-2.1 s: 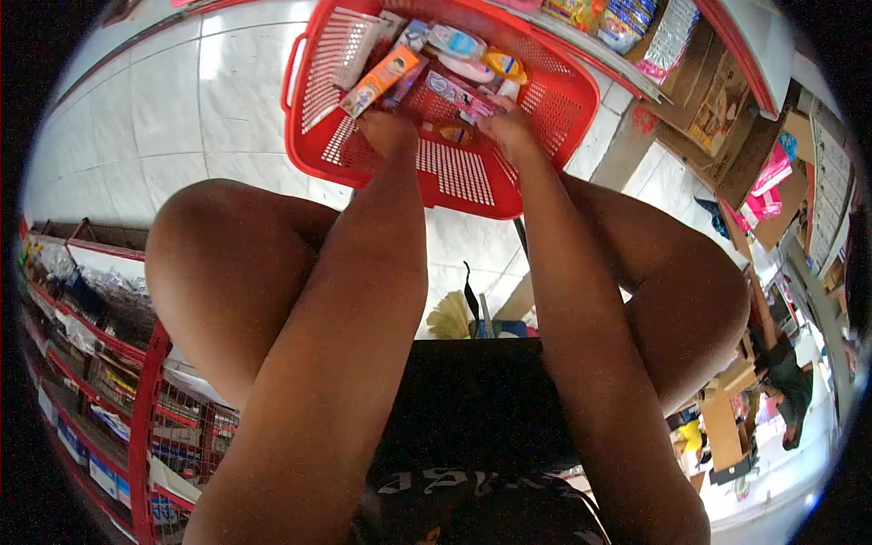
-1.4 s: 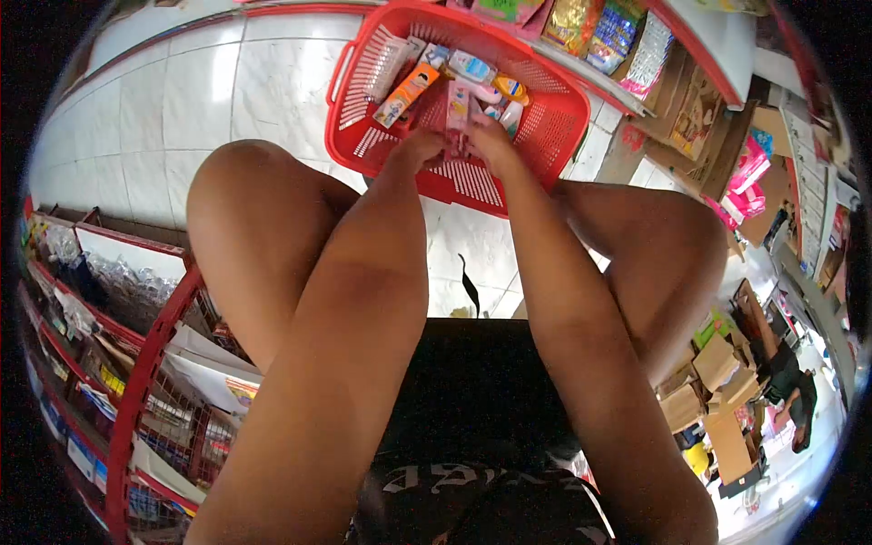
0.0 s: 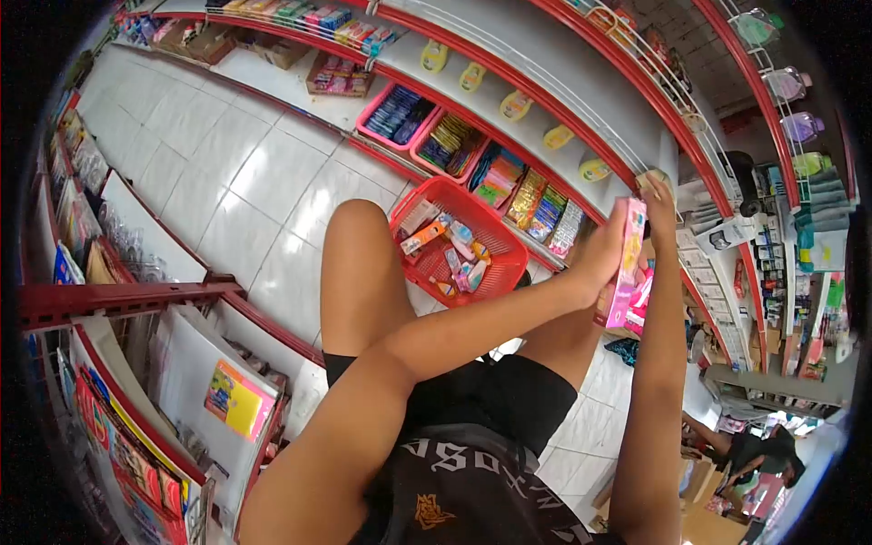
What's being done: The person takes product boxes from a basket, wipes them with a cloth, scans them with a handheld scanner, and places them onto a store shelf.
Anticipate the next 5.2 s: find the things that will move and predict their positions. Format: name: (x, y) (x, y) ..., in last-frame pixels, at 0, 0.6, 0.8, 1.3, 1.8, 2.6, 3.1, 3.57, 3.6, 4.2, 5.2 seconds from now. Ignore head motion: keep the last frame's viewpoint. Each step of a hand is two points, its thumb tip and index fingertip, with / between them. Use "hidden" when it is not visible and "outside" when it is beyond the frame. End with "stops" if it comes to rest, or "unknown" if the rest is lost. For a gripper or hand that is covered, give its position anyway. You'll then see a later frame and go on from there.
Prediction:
pink toothpaste box: (628, 262) (658, 251) (643, 286) (621, 325) (593, 256) (642, 313) (671, 353) (677, 417) (675, 410) (627, 362) (622, 364)
beige wiping cloth: (655, 185) (623, 214) (596, 286) (658, 367) (670, 393) (632, 370) (693, 415) (729, 398) (728, 396) (668, 385) (656, 415)
left hand: (617, 196)/(640, 243) (660, 230)/(665, 229) (654, 292)/(639, 255) (653, 338)/(654, 299) (606, 179)/(625, 199) (660, 380)/(681, 330) (682, 375)/(694, 323) (670, 428)/(706, 380) (672, 423)/(708, 376) (658, 290)/(677, 311) (660, 297)/(673, 321)
right hand: (643, 189)/(644, 176) (677, 261)/(676, 256) (667, 294)/(669, 287) (625, 356)/(637, 330) (693, 367)/(693, 343) (679, 390)/(682, 337) (709, 489)/(753, 422) (764, 433)/(780, 406) (766, 431)/(783, 409) (618, 380)/(625, 379) (603, 402)/(603, 393)

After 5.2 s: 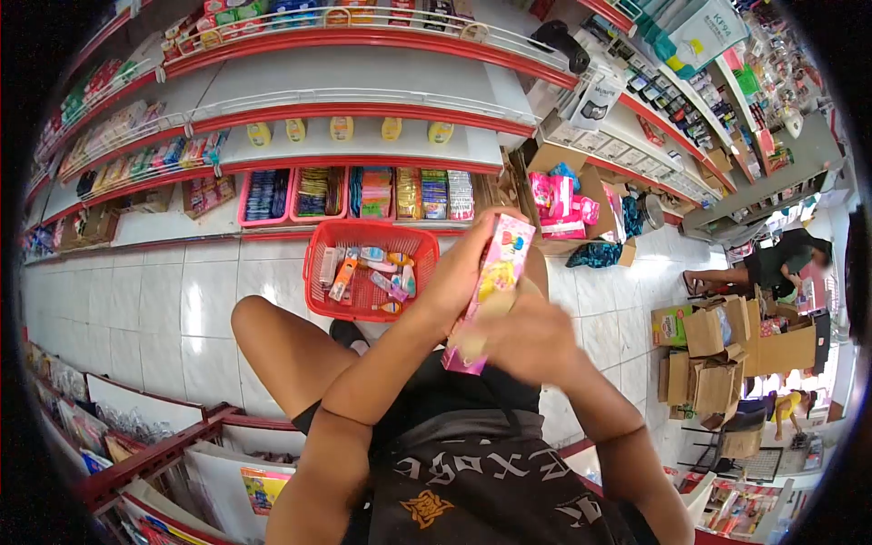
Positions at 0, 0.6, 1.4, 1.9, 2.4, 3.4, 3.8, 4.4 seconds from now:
pink toothpaste box: (492, 290) (482, 280) (486, 280) (489, 296) (486, 291) (487, 291) (491, 294) (483, 272)
beige wiping cloth: (480, 331) (487, 333) (501, 337) (502, 289) (532, 329) (517, 328) (544, 288) (478, 330)
left hand: (487, 210)/(523, 220) (480, 211)/(514, 225) (482, 212)/(512, 224) (483, 221)/(513, 227) (482, 216)/(517, 228) (485, 213)/(517, 222) (489, 219)/(521, 230) (454, 209)/(492, 209)
right hand: (496, 334)/(487, 326) (484, 345)/(471, 337) (491, 321)/(476, 317) (508, 297)/(498, 298) (513, 313)/(521, 302) (506, 330)/(506, 322) (531, 245)/(537, 238) (467, 353)/(482, 348)

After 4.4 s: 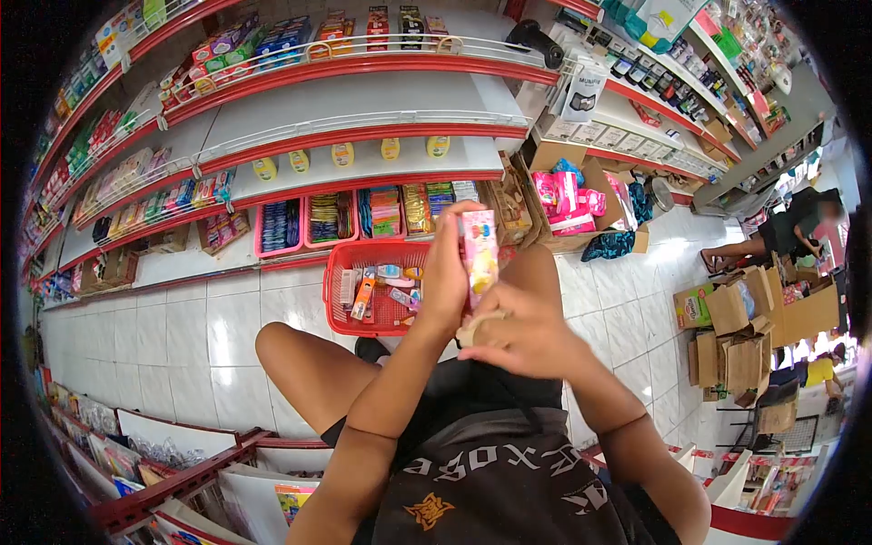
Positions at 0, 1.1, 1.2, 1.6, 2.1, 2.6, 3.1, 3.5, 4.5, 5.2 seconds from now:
pink toothpaste box: (481, 272) (508, 310) (481, 308) (476, 290) (474, 289) (473, 278) (467, 271) (462, 272) (466, 275) (450, 264)
beige wiping cloth: (481, 328) (538, 264) (502, 262) (494, 292) (504, 308) (474, 285) (453, 329) (457, 334) (462, 335) (446, 350)
left hand: (446, 217)/(482, 212) (484, 246)/(515, 233) (451, 229)/(483, 217) (458, 218)/(491, 211) (454, 211)/(492, 210) (448, 211)/(481, 214) (448, 207)/(481, 208) (438, 204)/(475, 206) (451, 207)/(488, 213) (428, 195)/(472, 204)
right hand: (474, 351)/(486, 345) (509, 287)/(537, 239) (489, 321)/(497, 290) (499, 287)/(499, 247) (518, 281)/(505, 262) (504, 324)/(480, 320) (502, 352)/(468, 352) (492, 355)/(470, 347) (480, 342)/(456, 330) (461, 350)/(448, 344)

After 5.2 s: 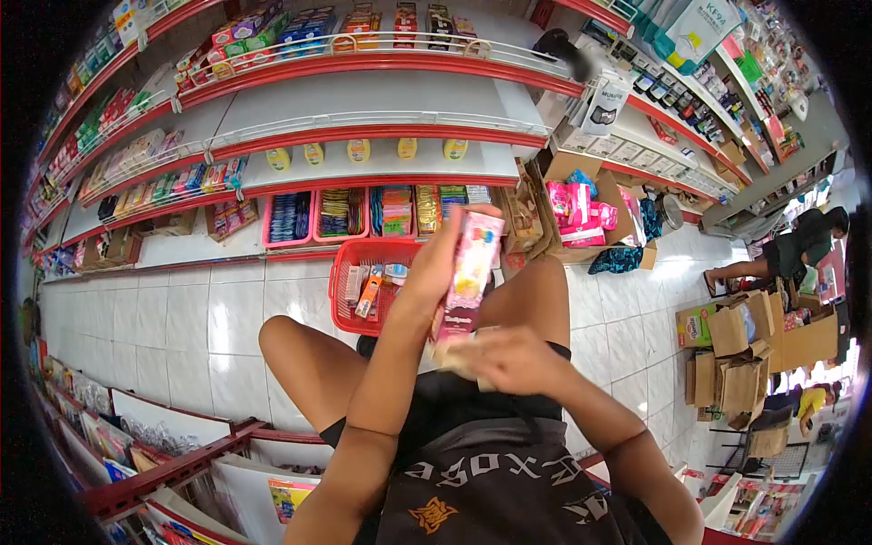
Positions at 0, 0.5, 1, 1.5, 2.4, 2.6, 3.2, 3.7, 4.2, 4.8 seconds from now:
pink toothpaste box: (469, 275) (467, 271) (483, 290) (480, 294) (495, 304) (494, 305) (488, 305) (490, 299) (484, 290) (474, 275)
beige wiping cloth: (456, 360) (471, 353) (508, 367) (523, 292) (507, 329) (540, 361) (522, 368) (519, 354) (469, 391) (479, 349)
left hand: (452, 203)/(494, 215) (451, 207)/(486, 212) (479, 221)/(515, 235) (472, 224)/(509, 238) (488, 232)/(521, 246) (491, 230)/(526, 239) (492, 231)/(523, 236) (490, 228)/(518, 234) (484, 223)/(517, 233) (457, 211)/(491, 213)
right hand: (471, 361)/(459, 354) (477, 364)/(465, 345) (494, 344)/(480, 334) (493, 342)/(486, 321) (504, 336)/(494, 326) (513, 325)/(504, 303) (507, 348)/(503, 340) (507, 332)/(495, 324) (475, 413)/(461, 406) (486, 369)/(479, 351)

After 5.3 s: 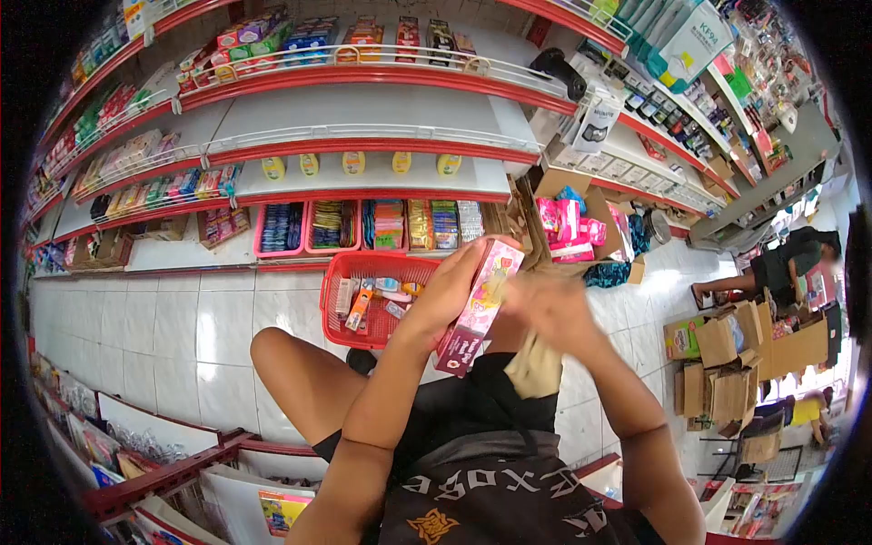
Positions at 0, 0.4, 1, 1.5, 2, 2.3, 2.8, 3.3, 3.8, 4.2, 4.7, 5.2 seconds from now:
pink toothpaste box: (481, 305) (475, 295) (472, 297) (483, 305) (481, 300) (480, 298) (486, 302) (483, 299) (482, 304) (481, 298) (454, 276) (470, 294)
beige wiping cloth: (534, 357) (501, 368) (505, 331) (517, 359) (470, 335) (481, 317) (534, 323) (511, 366) (552, 279) (472, 359) (530, 374) (508, 370)
left hand: (479, 242)/(511, 249) (466, 229)/(497, 235) (458, 227)/(486, 234) (481, 235)/(507, 243) (477, 239)/(508, 247) (469, 235)/(498, 239) (482, 239)/(516, 244) (482, 239)/(515, 247) (478, 240)/(512, 244) (474, 237)/(508, 241) (425, 214)/(468, 230) (467, 234)/(491, 251)
right hand: (510, 312)/(496, 298) (488, 349)/(474, 337) (494, 315)/(488, 296) (503, 322)/(491, 317) (489, 341)/(474, 332) (487, 329)/(477, 319) (523, 273)/(513, 247) (499, 334)/(485, 323) (505, 315)/(489, 298) (489, 372)/(476, 363) (518, 351)/(510, 330) (484, 345)/(471, 331)

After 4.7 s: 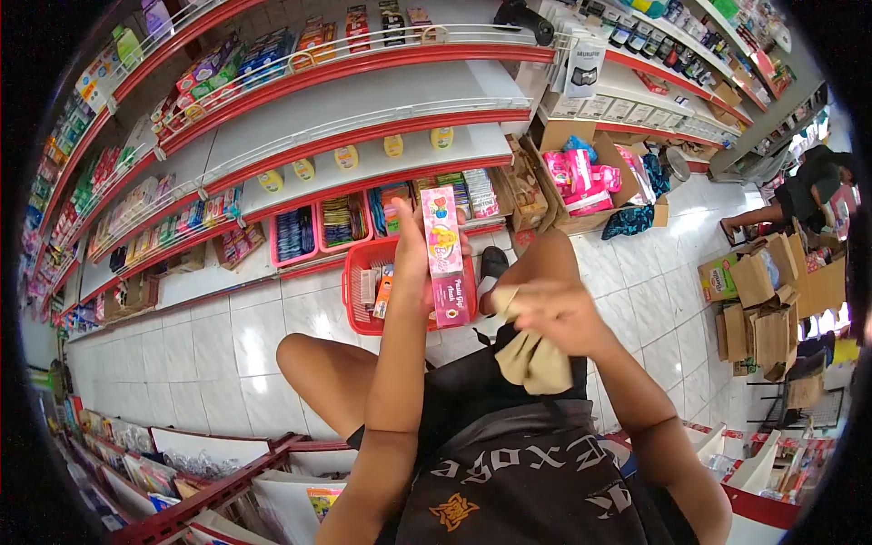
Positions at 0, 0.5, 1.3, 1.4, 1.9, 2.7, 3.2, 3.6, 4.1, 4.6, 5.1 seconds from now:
pink toothpaste box: (444, 255) (466, 270) (460, 269) (466, 271) (470, 278) (477, 288) (475, 286) (450, 264) (473, 269) (423, 238) (454, 232)
beige wiping cloth: (531, 349) (512, 345) (488, 310) (500, 344) (480, 302) (532, 271) (526, 256) (501, 315) (512, 341) (518, 309) (492, 292)
left hand: (402, 198)/(450, 204) (451, 209)/(482, 221) (438, 203)/(481, 214) (443, 204)/(486, 215) (448, 204)/(484, 199) (468, 214)/(499, 218) (459, 214)/(490, 215) (429, 202)/(461, 211) (453, 205)/(488, 220) (381, 213)/(406, 201) (443, 212)/(469, 224)
right hand: (516, 325)/(504, 304) (484, 322)/(468, 309) (479, 355)/(458, 355) (482, 317)/(465, 310) (487, 311)/(473, 292) (519, 252)/(507, 236) (524, 250)/(518, 229) (493, 297)/(490, 269) (486, 300)/(474, 286) (519, 283)/(508, 265) (491, 276)/(512, 265)

